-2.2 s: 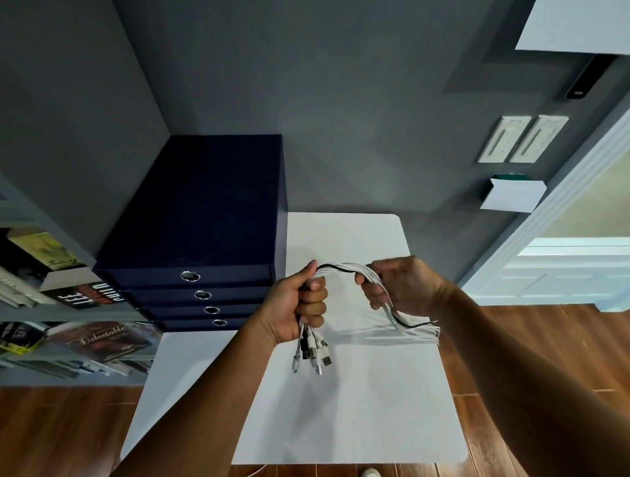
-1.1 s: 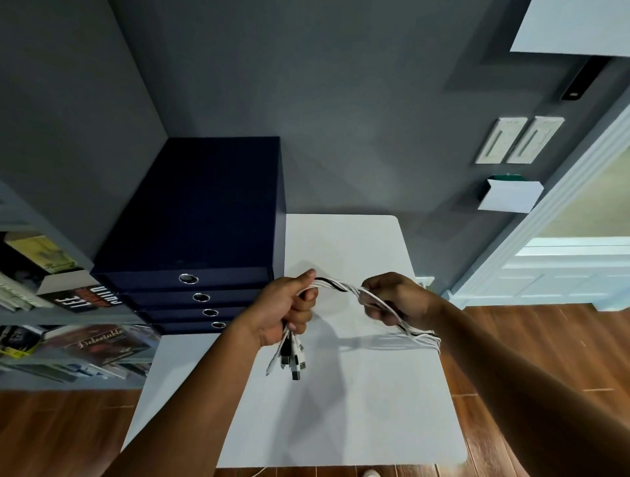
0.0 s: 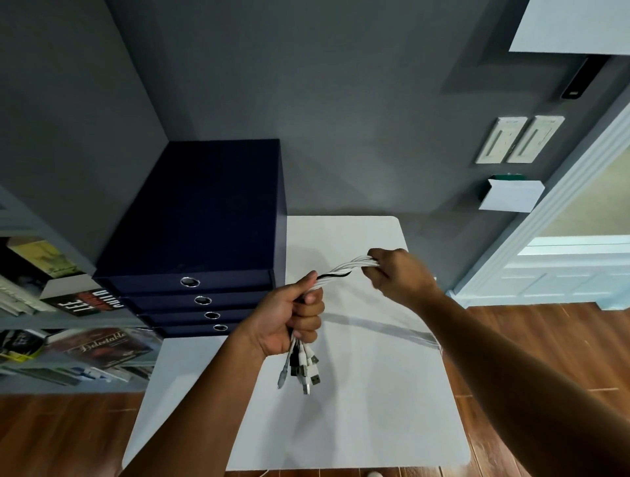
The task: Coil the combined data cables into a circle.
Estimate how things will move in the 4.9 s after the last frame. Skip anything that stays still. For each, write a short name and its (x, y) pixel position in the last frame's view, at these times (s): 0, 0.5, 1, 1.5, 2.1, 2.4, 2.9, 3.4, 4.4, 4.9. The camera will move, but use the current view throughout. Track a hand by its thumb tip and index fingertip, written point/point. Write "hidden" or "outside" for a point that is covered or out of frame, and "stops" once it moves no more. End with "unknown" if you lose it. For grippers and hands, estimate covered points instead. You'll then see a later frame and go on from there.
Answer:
bundle of white and black data cables: (345, 268) (348, 284) (354, 264) (348, 245) (368, 255) (359, 264) (365, 220) (362, 237) (367, 210) (342, 250)
left hand: (317, 273)/(306, 301) (304, 275)/(294, 301) (322, 290)/(312, 315) (311, 278)/(301, 311) (303, 247)/(304, 274) (313, 238)/(306, 263) (312, 244)/(302, 280) (305, 259)/(298, 289) (325, 263)/(323, 295) (301, 232)/(296, 264)
right hand: (367, 263)/(378, 273) (381, 304)/(373, 308) (373, 258)/(383, 256) (367, 242)/(382, 263) (412, 284)/(403, 295) (378, 294)/(389, 299) (387, 225)/(401, 247) (395, 245)/(413, 264) (395, 236)/(378, 235) (353, 296)/(358, 304)

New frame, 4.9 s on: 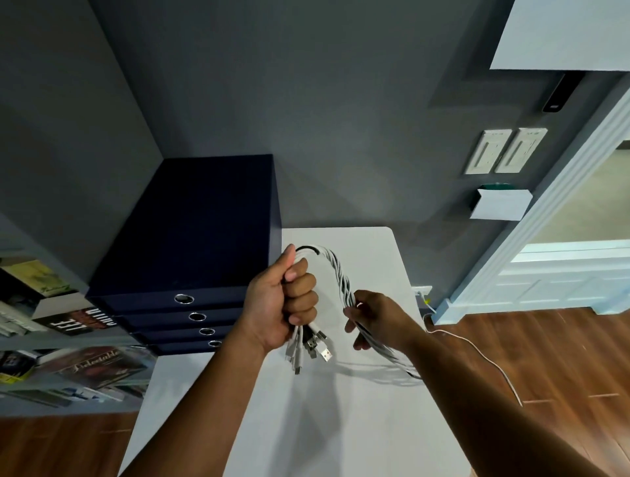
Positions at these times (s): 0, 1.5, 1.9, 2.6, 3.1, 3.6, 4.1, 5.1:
bundle of white and black data cables: (335, 264) (330, 282) (340, 297) (347, 308) (344, 362) (358, 373) (352, 375) (356, 316)
left hand: (293, 247)/(289, 280) (347, 310)/(335, 333) (347, 332)/(333, 349) (351, 327)/(338, 337) (350, 315)/(336, 348) (349, 310)/(353, 339) (349, 335)/(361, 347) (339, 309)/(331, 336)
right hand: (347, 309)/(353, 316) (337, 351)/(336, 359) (345, 373)/(344, 378) (336, 362)/(369, 379) (332, 348)/(353, 329) (346, 321)/(347, 303) (343, 338)/(370, 330) (372, 319)/(371, 312)

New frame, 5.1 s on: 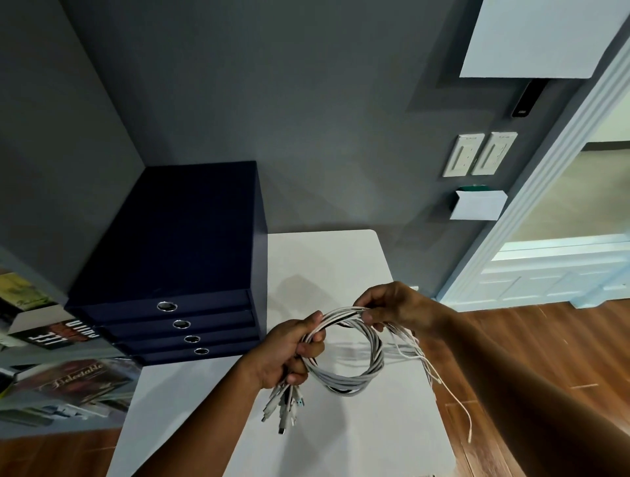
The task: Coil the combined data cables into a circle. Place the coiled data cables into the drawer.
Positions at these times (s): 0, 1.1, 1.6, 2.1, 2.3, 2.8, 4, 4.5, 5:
bundle of white and black data cables: (340, 317) (329, 308) (340, 313) (340, 306) (340, 300) (341, 311) (339, 290) (333, 288) (340, 286)
left hand: (323, 311)/(315, 338) (305, 299)/(302, 326) (322, 302)/(315, 331) (309, 296)/(306, 324) (307, 293)/(307, 321) (314, 304)/(310, 332) (303, 285)/(304, 312) (297, 279)/(300, 305) (306, 280)/(308, 306)
right hand: (355, 319)/(354, 313) (347, 296)/(341, 301) (368, 301)/(380, 299) (366, 299)/(362, 294) (359, 291)/(354, 291) (375, 295)/(393, 301) (394, 296)/(392, 295) (373, 308)/(391, 310) (400, 293)/(393, 287)

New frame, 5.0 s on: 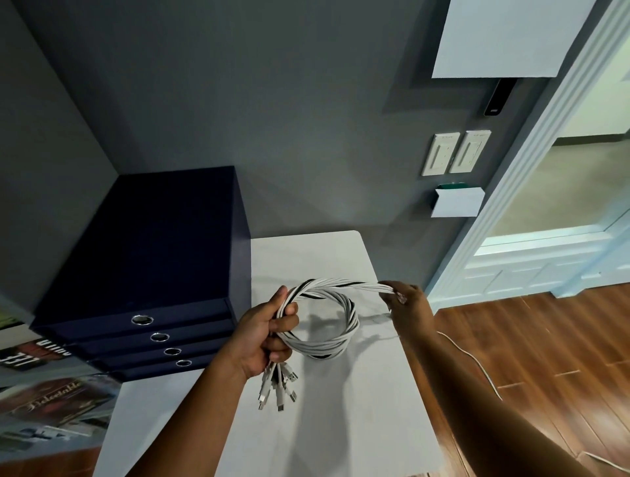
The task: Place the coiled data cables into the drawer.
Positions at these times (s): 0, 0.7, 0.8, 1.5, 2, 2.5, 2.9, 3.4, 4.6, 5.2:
bundle of white and black data cables: (321, 289) (318, 273) (318, 276) (311, 294) (316, 287) (312, 280) (307, 261) (321, 273) (321, 265) (306, 258)
left hand: (286, 285)/(288, 312) (276, 272)/(280, 297) (279, 273)/(282, 299) (278, 288)/(280, 311) (280, 282)/(283, 306) (275, 273)/(277, 298) (267, 254)/(275, 273) (283, 268)/(286, 293) (277, 263)/(286, 287) (257, 265)/(271, 283)
right hand: (382, 293)/(375, 287) (401, 278)/(396, 284) (402, 286)/(406, 291) (398, 317)/(400, 319) (403, 295)/(404, 300) (401, 320)/(401, 320) (371, 325)/(382, 323) (400, 295)/(391, 289) (382, 320)/(385, 329) (397, 312)/(393, 305)

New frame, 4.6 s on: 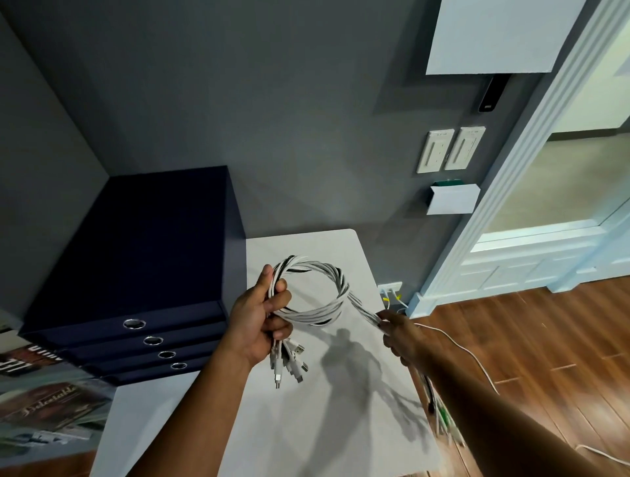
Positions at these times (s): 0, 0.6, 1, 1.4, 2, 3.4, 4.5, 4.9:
bundle of white and black data cables: (315, 266) (300, 258) (312, 258) (335, 259) (326, 283) (309, 292) (322, 308) (319, 313)
left hand: (270, 264)/(279, 289) (250, 266)/(264, 285) (266, 263)/(276, 289) (288, 265)/(299, 292) (294, 283)/(308, 308) (313, 307)/(315, 322) (304, 307)/(291, 337) (284, 299)/(282, 330)
right hand: (378, 319)/(382, 328) (392, 311)/(389, 304) (400, 292)/(397, 310) (371, 288)/(378, 306) (336, 325)/(346, 333) (317, 327)/(336, 334) (362, 291)/(374, 303) (372, 308)/(406, 321)

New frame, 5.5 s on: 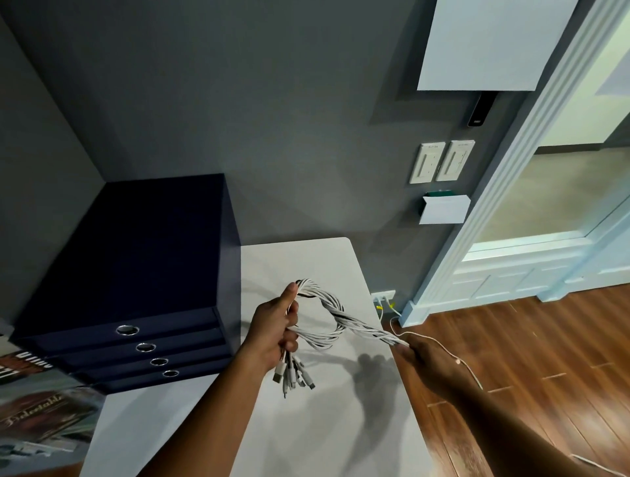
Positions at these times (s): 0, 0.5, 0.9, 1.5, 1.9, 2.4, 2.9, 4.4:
bundle of white and black data cables: (333, 307) (366, 323) (347, 331) (336, 331) (337, 315) (335, 319) (336, 320) (332, 314)
left hand: (298, 283)/(297, 303) (343, 294)/(334, 323) (329, 298)/(325, 326) (312, 310)/(298, 338) (313, 308)/(311, 333) (311, 327)/(318, 334) (309, 314)/(322, 335) (313, 322)/(299, 347)
right hand: (396, 342)/(406, 358) (394, 366)/(396, 378) (357, 345)/(379, 308) (340, 347)/(359, 340) (353, 326)/(353, 320) (349, 328)/(350, 321) (354, 331)/(355, 325) (353, 323)/(341, 303)

